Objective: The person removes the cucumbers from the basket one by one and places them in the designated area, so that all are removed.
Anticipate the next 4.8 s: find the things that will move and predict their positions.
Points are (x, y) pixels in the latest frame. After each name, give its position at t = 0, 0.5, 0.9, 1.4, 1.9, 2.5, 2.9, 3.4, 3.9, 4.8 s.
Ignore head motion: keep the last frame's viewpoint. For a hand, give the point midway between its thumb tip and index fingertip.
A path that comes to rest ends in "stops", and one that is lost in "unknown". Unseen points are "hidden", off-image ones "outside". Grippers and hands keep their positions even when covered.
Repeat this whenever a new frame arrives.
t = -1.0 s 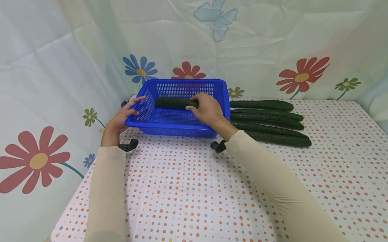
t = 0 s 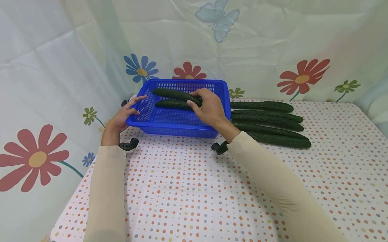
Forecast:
long dark green cucumber with thin stem end: (186, 97) (184, 101) (190, 108) (208, 123) (234, 136) (254, 140) (261, 141) (265, 141) stops
right hand: (197, 99) (199, 104) (207, 113) (226, 128) (251, 140) (263, 141) (268, 141) (274, 143) (274, 143) (273, 146)

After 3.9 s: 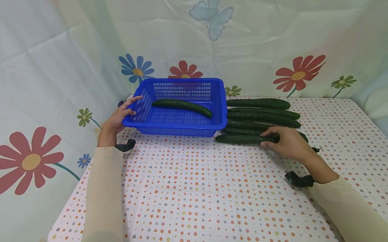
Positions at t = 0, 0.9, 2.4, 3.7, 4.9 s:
right hand: (271, 141) (270, 144) (211, 117) (216, 116) (212, 110)

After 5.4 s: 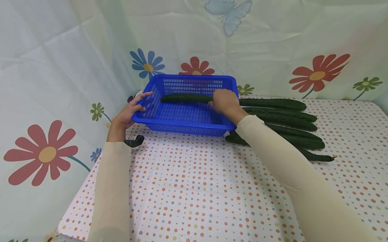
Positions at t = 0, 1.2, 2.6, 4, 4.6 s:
curved green cucumber: (193, 98) (192, 98) (193, 96) (200, 91) (208, 90)
right hand: (221, 106) (218, 97) (218, 95) (227, 85) (239, 87)

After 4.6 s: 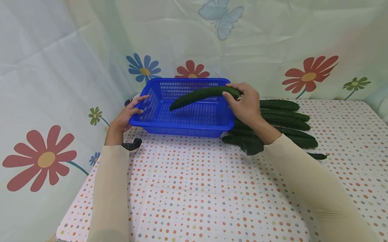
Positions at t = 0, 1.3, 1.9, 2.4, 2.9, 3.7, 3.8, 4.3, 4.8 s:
curved green cucumber: (204, 93) (256, 116) (274, 126) (280, 141) (277, 143) (270, 151) stops
right hand: (233, 89) (301, 120) (325, 130) (327, 142) (318, 144) (310, 161) (310, 163) (310, 165) (318, 167)

